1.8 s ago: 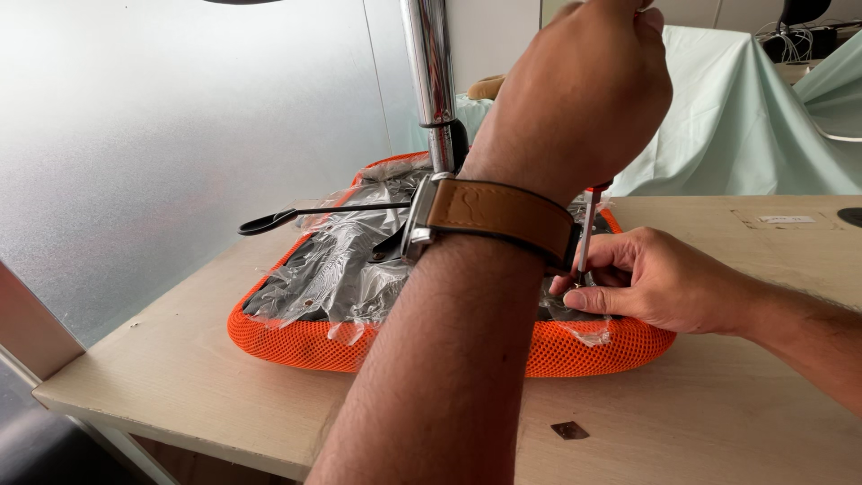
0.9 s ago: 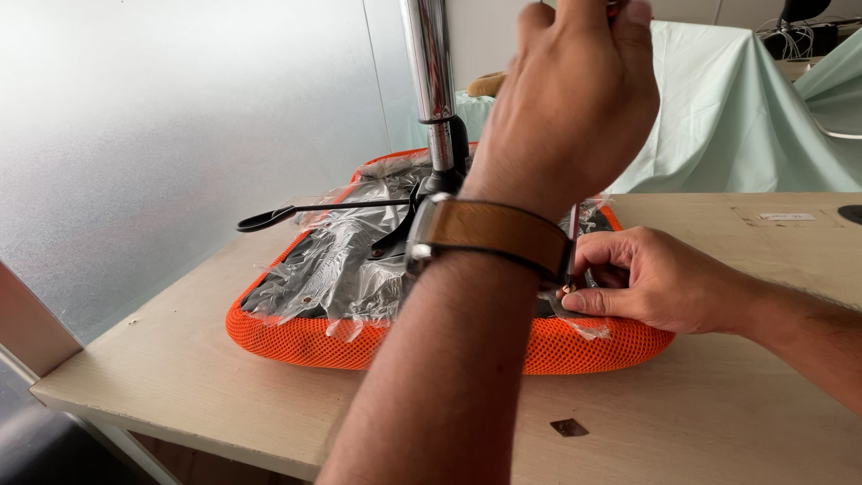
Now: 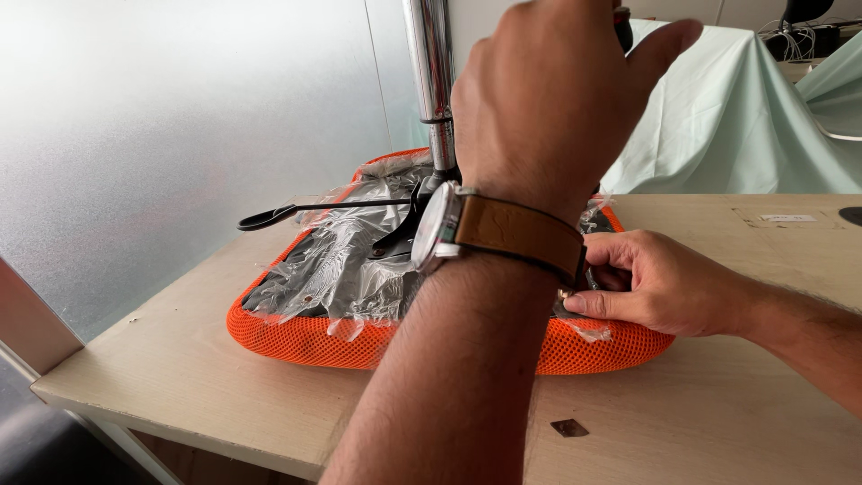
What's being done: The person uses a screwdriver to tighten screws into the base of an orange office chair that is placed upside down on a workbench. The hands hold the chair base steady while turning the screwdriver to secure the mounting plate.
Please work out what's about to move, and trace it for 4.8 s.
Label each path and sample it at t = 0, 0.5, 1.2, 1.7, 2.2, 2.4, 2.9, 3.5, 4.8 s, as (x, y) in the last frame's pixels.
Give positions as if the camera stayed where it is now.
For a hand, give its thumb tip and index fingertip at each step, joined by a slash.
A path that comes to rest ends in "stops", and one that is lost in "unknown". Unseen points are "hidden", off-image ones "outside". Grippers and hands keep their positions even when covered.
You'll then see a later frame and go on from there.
black and red screwdriver: (595, 148) (585, 155) (572, 163) (607, 150) (608, 153) (611, 146) (604, 160) (607, 148) (613, 149)
left hand: (676, 38)/(614, 33) (628, 63)/(617, 29) (602, 109)/(584, 40) (645, 54)/(622, 31) (649, 79)/outside (655, 70)/(643, 2) (644, 96)/(642, 12) (645, 66)/(626, 17) (672, 42)/(628, 33)
right hand: (571, 308)/(559, 295) (575, 297)/(558, 289) (570, 300)/(555, 289) (579, 301)/(557, 290) (569, 297)/(558, 295) (571, 299)/(577, 294) (572, 301)/(563, 296) (572, 302)/(562, 300) (570, 295)/(554, 289)

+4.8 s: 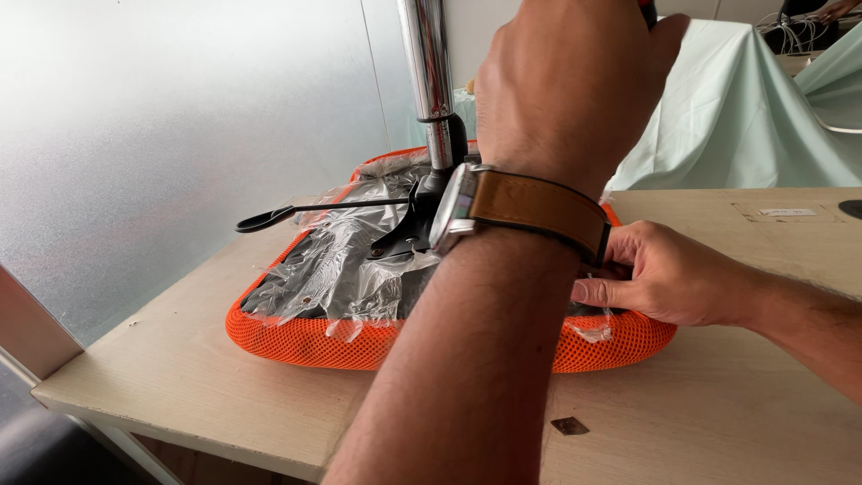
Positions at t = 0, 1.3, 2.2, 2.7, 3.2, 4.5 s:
black and red screwdriver: (610, 143) (606, 143) (583, 137) (580, 144) (587, 157) (577, 133)
left hand: (668, 33)/(624, 24) outside/(649, 1) (625, 41)/(584, 3) (640, 57)/(593, 16) (636, 58)/(586, 50) outside
right hand: (568, 291)/(553, 285) (567, 292)/(557, 288) (571, 303)/(564, 292) (567, 298)/(557, 295) (561, 303)/(556, 298) (572, 296)/(564, 302)

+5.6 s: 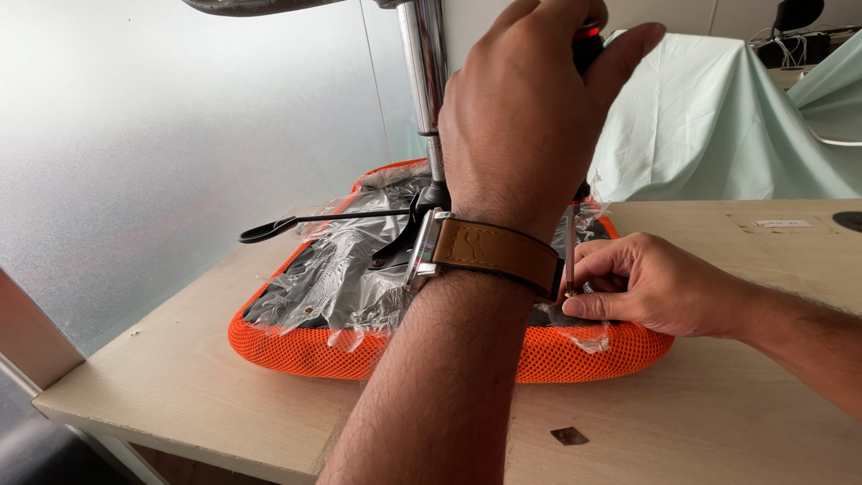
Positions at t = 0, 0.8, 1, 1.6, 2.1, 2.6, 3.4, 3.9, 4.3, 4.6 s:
left hand: (659, 27)/(590, 25) (606, 121)/(604, 41) (591, 89)/(584, 6) (621, 61)/(573, 32) (634, 61)/outside (621, 65)/(619, 6) (632, 48)/outside (599, 52)/(571, 1) (618, 57)/(554, 61) (614, 23)/outside

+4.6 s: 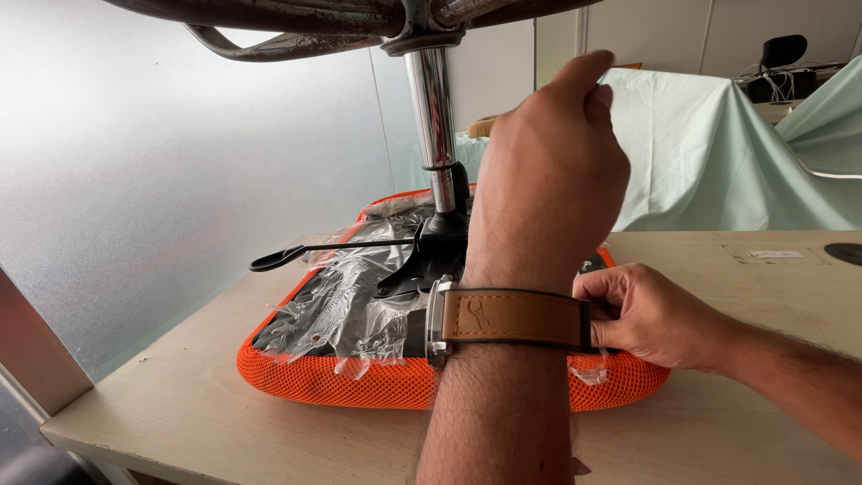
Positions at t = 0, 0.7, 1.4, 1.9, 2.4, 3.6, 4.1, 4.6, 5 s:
black and red screwdriver: (573, 196) (580, 194) (580, 197) (540, 214) (534, 209) (537, 206) (543, 209) (555, 206) (570, 210)
small metal screw: hidden hidden hidden hidden (561, 334) (568, 331) (572, 326) (579, 329) hidden
left hand: (608, 78)/(610, 54) (595, 129)/(557, 112) (618, 144)/(577, 104) (558, 119)/(521, 111) (539, 125)/(504, 88) (545, 120)/(507, 90) (551, 129)/(512, 94) (567, 127)/(526, 96) (583, 141)/(558, 90)
right hand: (566, 332)/(565, 334) (557, 338)/(557, 328) (571, 344)/(551, 349) (554, 343)/(563, 343) (563, 339)/(558, 340) (570, 342)/(561, 330) (568, 338)/(559, 325) (570, 342)/(557, 322) (575, 348)/(551, 325)

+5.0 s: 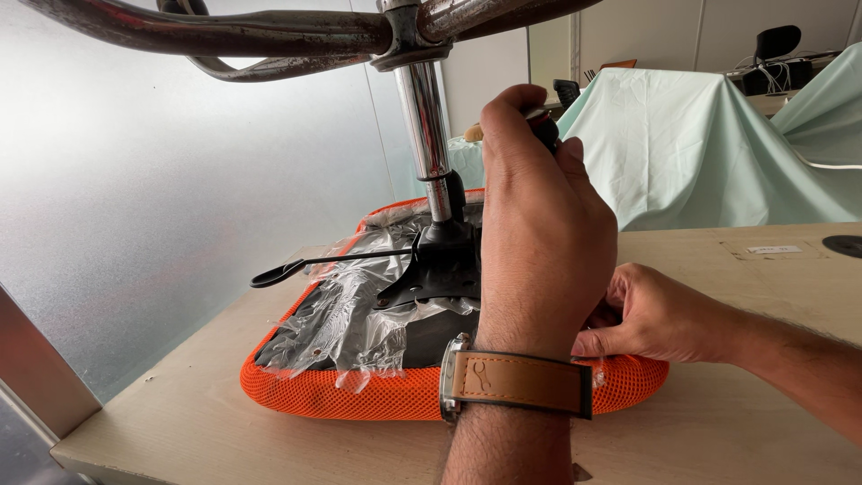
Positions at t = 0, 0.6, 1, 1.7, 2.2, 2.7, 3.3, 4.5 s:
black and red screwdriver: (555, 213) (563, 209) (563, 214) (579, 205) (579, 210) (578, 204) (557, 215) (564, 214)
left hand: (564, 145)/(537, 96) (569, 126)/(552, 103) (611, 114)/(547, 112) (596, 109)/(579, 64) (612, 118)/(566, 73) (599, 136)/(571, 87) (575, 139)/(549, 110) (583, 155)/(545, 96)
right hand: (570, 349)/(546, 327) (560, 350)/(553, 335) (566, 339)/(546, 331) (553, 334)/(537, 301) (556, 338)/(558, 313) (555, 342)/(536, 326) (561, 328)/(549, 320) (567, 343)/(549, 325)

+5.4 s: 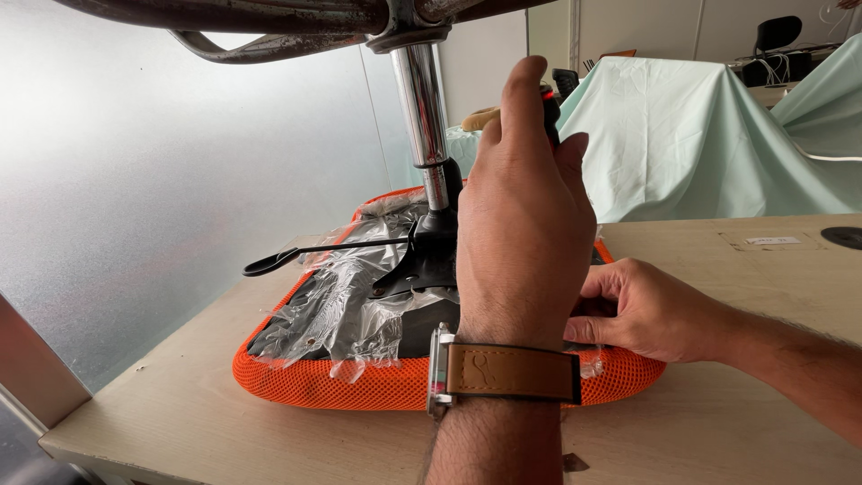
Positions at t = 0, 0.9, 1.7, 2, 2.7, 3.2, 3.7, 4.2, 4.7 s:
black and red screwdriver: (552, 202) (577, 201) (575, 195) (569, 195) (569, 192) (571, 198) (582, 197) (593, 197) (589, 194)
left hand: (578, 131)/(531, 50) (607, 139)/(563, 62) (602, 133)/(559, 53) (575, 101)/(559, 53) (582, 121)/(571, 53) (584, 100)/(576, 61) (569, 103)/(525, 45) (621, 133)/(602, 80) (618, 114)/(581, 70)
right hand: (564, 331)/(553, 324) (568, 337)/(547, 320) (562, 332)/(553, 327) (552, 334)/(559, 317) (558, 331)/(544, 333) (549, 338)/(557, 333) (557, 333)/(571, 318) (551, 343)/(549, 324) (554, 345)/(554, 330)

